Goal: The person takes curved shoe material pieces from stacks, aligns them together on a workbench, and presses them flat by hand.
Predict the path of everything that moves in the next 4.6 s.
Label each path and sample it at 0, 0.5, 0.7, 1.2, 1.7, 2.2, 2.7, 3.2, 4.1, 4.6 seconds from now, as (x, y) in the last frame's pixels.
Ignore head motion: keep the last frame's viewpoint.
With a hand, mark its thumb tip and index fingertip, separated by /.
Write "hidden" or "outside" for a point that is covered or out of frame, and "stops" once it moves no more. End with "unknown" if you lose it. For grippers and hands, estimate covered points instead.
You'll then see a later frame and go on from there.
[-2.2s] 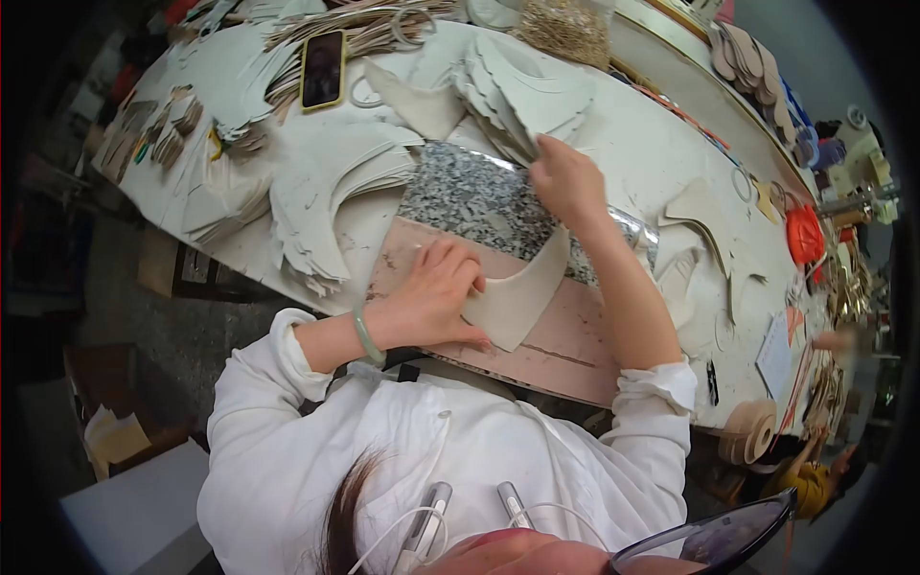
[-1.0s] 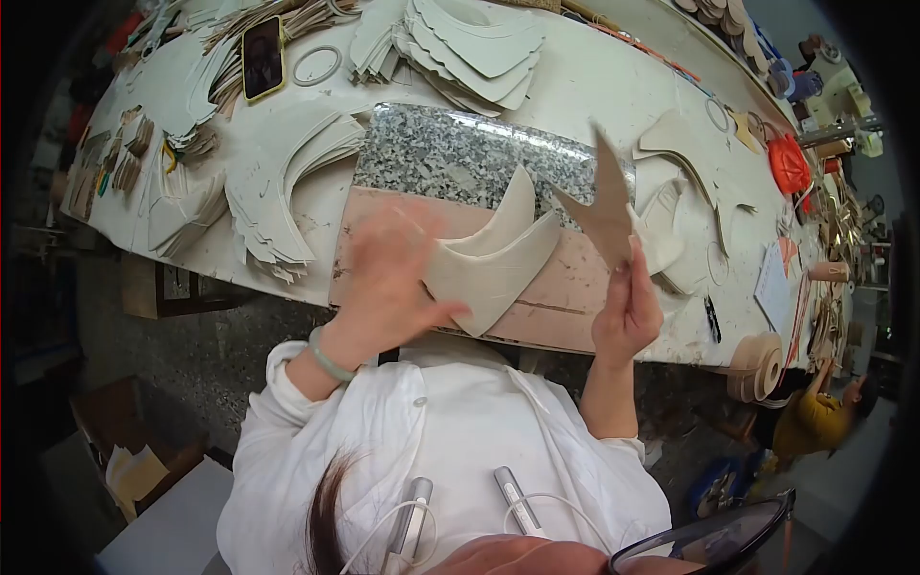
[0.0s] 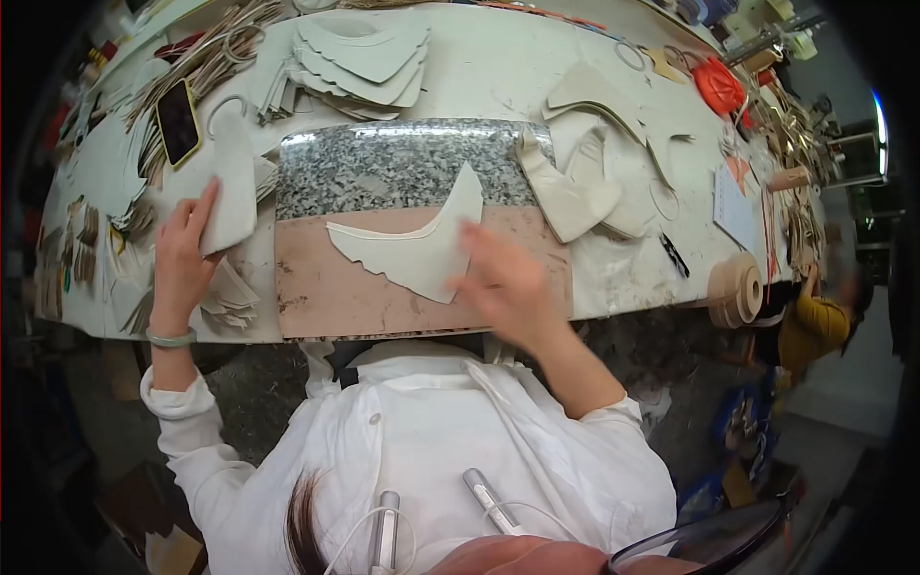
curved beige lined shoe piece: (230, 194) (241, 225) stops
white scalloped shoe piece: (424, 259) (332, 230) (332, 230) (332, 230) (332, 230) (332, 230) (332, 230) (332, 230) hidden hidden
curved beige fabric lining: (565, 204) (558, 210) (564, 211) (618, 255) (449, 280) (429, 255) (429, 257) (428, 258) (440, 253) (438, 271)
left hand: (217, 252)/(214, 180) (477, 202)/(500, 153) (556, 193)/(563, 151) (601, 281)/(621, 229) (403, 287)/(410, 277) (375, 265)/(360, 230) (376, 265)/(354, 221) (374, 268)/(352, 218) (430, 295)/(410, 230) (415, 332)/(413, 276)
right hand: (464, 280)/(461, 248) (521, 154)/(537, 151) (554, 149)/(550, 153) (627, 233)/(626, 213) (487, 255)/(482, 243) (453, 234)/(460, 206) (454, 237)/(461, 207) (467, 235)/(477, 191) (394, 128)/(399, 95) (377, 87)/(367, 66)

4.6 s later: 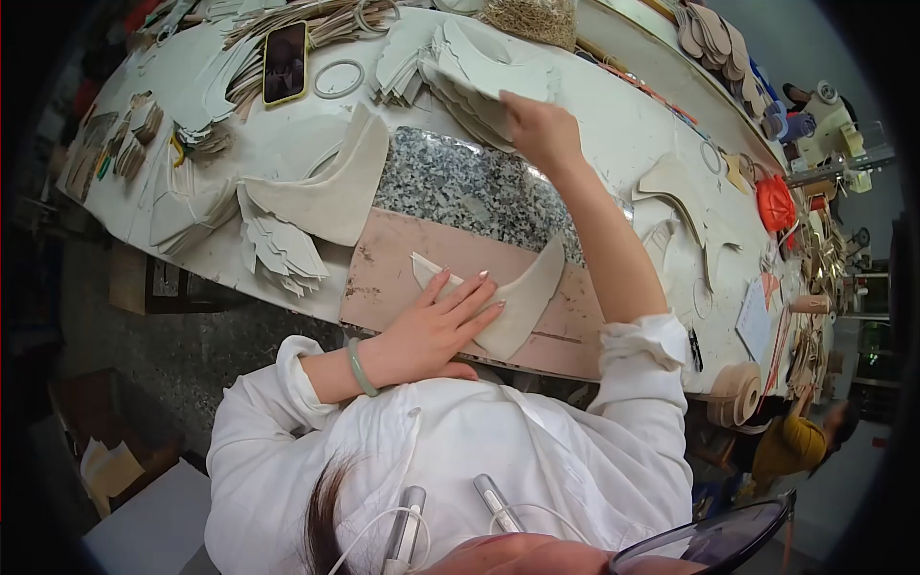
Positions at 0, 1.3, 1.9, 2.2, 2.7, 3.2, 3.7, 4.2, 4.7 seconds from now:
curved beige fabric lining: (515, 309) (362, 201) stops
white scalloped shoe piece: (496, 79) (528, 190) (528, 190) (528, 190) (528, 190) (528, 190) (528, 190) hidden hidden
curved beige fabric lining: hidden (617, 282) (654, 290) (782, 374) (529, 286) (476, 269) (471, 271) (477, 264) (485, 295)
left hand: (479, 357)/(498, 308) (609, 298)/(629, 263) (610, 370)/(640, 293) (599, 361)/(638, 309) (517, 270)/(528, 234) (443, 245)/(429, 198) (442, 247)/(424, 194) (450, 252)/(444, 199) (445, 270)/(448, 247)
right hand: (509, 118)/(506, 94) (640, 251)/(638, 252) (680, 300)/(681, 287) (779, 407)/(794, 390) (591, 267)/(553, 289) (498, 238)/(506, 223) (496, 243)/(508, 223) (547, 183)/(568, 165) (498, 330)/(486, 303)

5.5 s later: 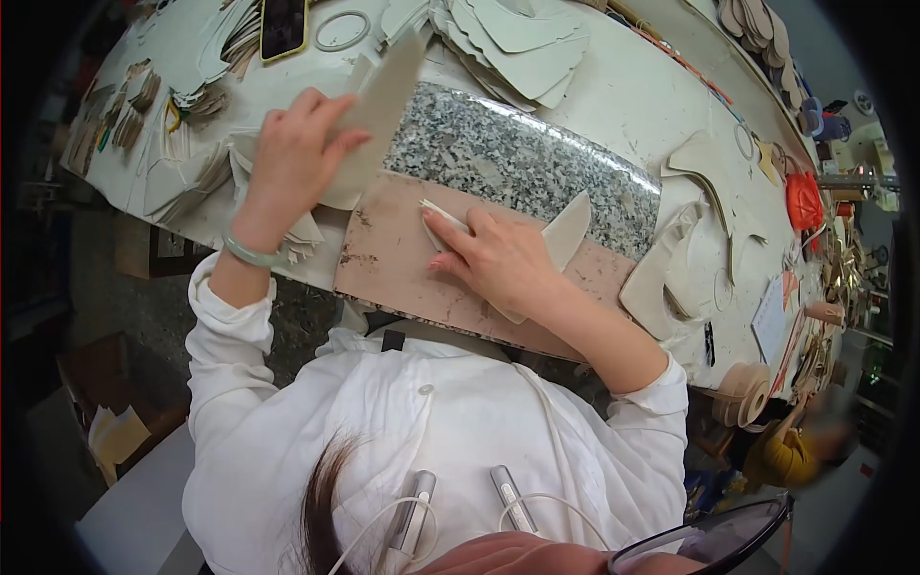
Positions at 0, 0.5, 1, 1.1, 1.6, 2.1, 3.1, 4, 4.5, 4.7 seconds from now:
curved beige fabric lining: (367, 126) (349, 144) (357, 84) stops
curved beige fabric lining: (543, 256) (481, 256) (377, 144) stops
white scalloped shoe piece: hidden hidden hidden hidden hidden (517, 23) (529, 38) (643, 244) stops
curved beige fabric lining: hidden hidden hidden hidden hidden hidden hidden (626, 282) (634, 318) (644, 325)
left hand: (358, 143)/(352, 101) (325, 77)/(314, 39) (564, 455)/(551, 455) (564, 451)/(552, 452) unknown
right hand: (441, 263)/(435, 220) (459, 271)/(469, 234) (248, 319)/(218, 280) (275, 311)/(260, 283) (296, 246)/(285, 240) (292, 207)/(289, 176) (553, 267)/(560, 231) (615, 269)/(641, 243) (625, 292)/(643, 282) (648, 298)/(658, 292)

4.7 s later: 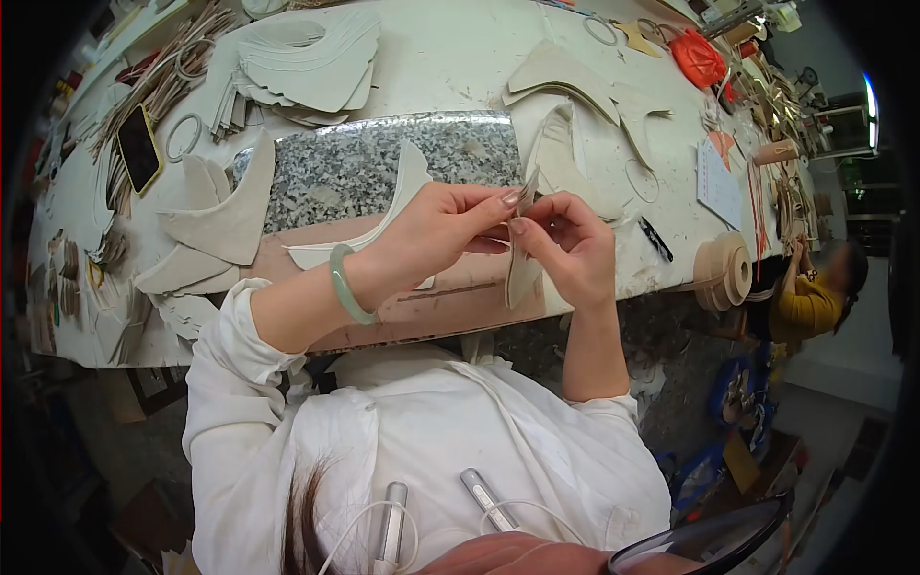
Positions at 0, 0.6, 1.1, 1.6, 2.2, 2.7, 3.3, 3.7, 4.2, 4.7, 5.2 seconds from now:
white scalloped shoe piece: (398, 208) (398, 208) (398, 208) (398, 208) (398, 208) (398, 208) (398, 208) (370, 262) (365, 224) stops
curved beige fabric lining: (519, 259) (516, 269) (492, 300) (498, 286) (521, 239) (556, 226) (693, 262) (250, 222) (391, 306) (387, 274) (386, 278)
stack of beige fabric linings: (561, 165) (561, 165) (551, 160) (533, 149) (514, 138) stops
left hand: (511, 205)/(526, 206) (526, 237)/(540, 231) (468, 227)/(487, 232) (448, 216)/(471, 228) (496, 193)/(514, 192) (563, 171)/(568, 167) (533, 173)/(504, 94) (227, 247)/(218, 203) (339, 300)/(352, 259) (346, 248)/(331, 221) (343, 249)/(327, 213)
right hand: (509, 230)/(522, 218) (529, 246)/(537, 225) (554, 162)/(590, 149) (537, 146)/(546, 128) (513, 217)/(531, 199) (580, 192)/(582, 184) (712, 288)/(721, 257) (402, 270)/(381, 218) (422, 302)/(407, 258) (420, 255)/(438, 210) (414, 255)/(441, 206)

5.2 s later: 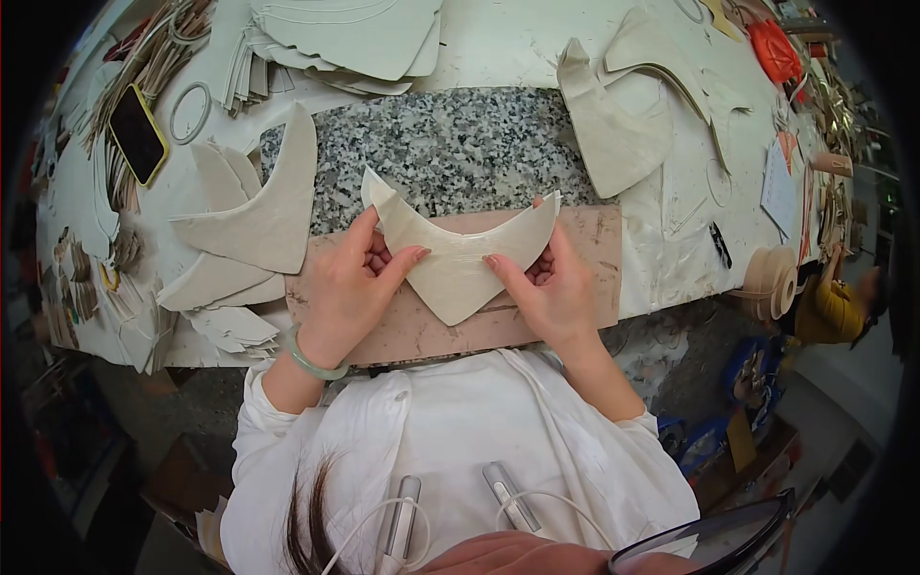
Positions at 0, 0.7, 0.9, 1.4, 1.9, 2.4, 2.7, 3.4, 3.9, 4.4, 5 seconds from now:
curved beige fabric lining: (456, 276) (461, 265) (448, 267) (471, 259) (462, 282) (469, 353) (272, 217) (261, 227) stops
stack of beige fabric linings: (615, 147) (615, 147) (615, 147) (615, 147) (615, 147) (615, 147) (615, 147) (608, 157) (629, 160) (609, 165) (609, 165)
white scalloped shoe piece: hidden hidden (352, 21) (352, 21) (333, 93) (434, 224) stops
curved beige fabric lining: hidden hidden hidden hidden hidden (592, 146) (605, 172) (614, 171) (775, 193) (566, 369) (427, 275)
left hand: (414, 257)/(391, 212) (448, 315)/(463, 259) (407, 271)/(391, 199) (463, 326)/(471, 249) (454, 361)/(442, 279) (415, 434)/(437, 414) (263, 289)/(232, 238) (565, 73)/(561, 71) (586, 105)/(597, 50) (566, 350)/(578, 263) (379, 268)/(357, 224)
right hand: (497, 264)/(529, 207) (484, 315)/(468, 269) (492, 316)/(481, 264) (387, 98)/(372, 49) (396, 121)/(363, 108) (562, 114)/(587, 110) (566, 115)/(586, 118) (581, 101)/(591, 106) (813, 237)/(809, 226) (608, 316)/(600, 314) (481, 240)/(483, 217)

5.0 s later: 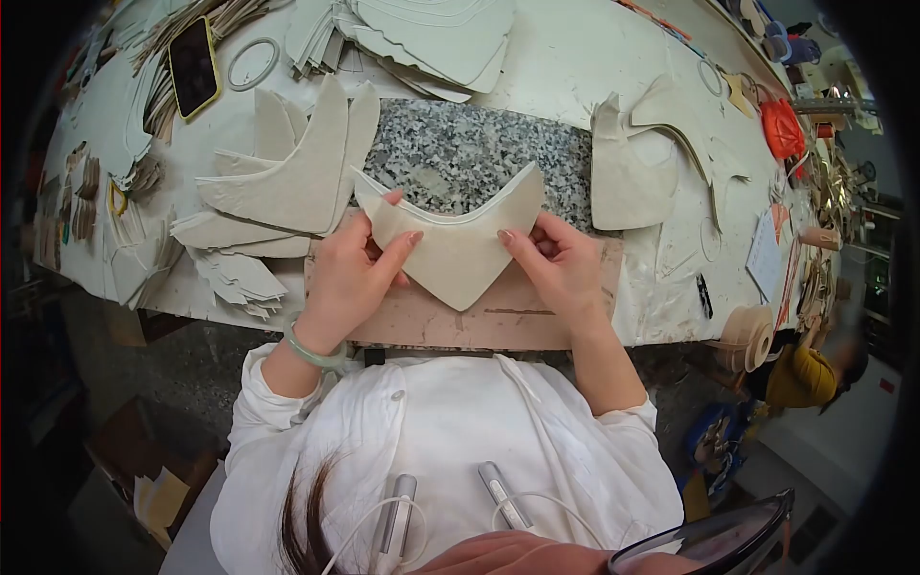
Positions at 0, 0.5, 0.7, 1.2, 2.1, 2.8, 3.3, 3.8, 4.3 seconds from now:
stack of beige fabric linings: (630, 184) (630, 184) (630, 184) (630, 184) (630, 184) (630, 184) (630, 184) (648, 181) (659, 179)
curved beige fabric lining: (459, 259) (456, 255) (455, 255) (452, 253) (463, 277) (496, 346) (298, 243) stops
white scalloped shoe piece: hidden hidden hidden (441, 27) (427, 19) (555, 194) (543, 308) stops
curved beige fabric lining: hidden hidden hidden hidden hidden hidden (607, 202) (653, 212) (688, 221)
left hand: (411, 247)/(398, 205) (411, 237)/(388, 183) (408, 234)/(386, 175) (435, 290)/(442, 239) (461, 357)/(468, 274) (464, 351)/(460, 323) (474, 523)/(467, 550) (610, 490)/(609, 512) (639, 211)/(633, 176)
right hand: (506, 242)/(510, 224) (503, 234)/(512, 213) (503, 233)/(514, 209) (480, 291)/(464, 245) (443, 64)/(441, 33) (602, 225)/(599, 205) (586, 151)/(606, 143) (611, 148)/(612, 153) (720, 224)/(720, 210)

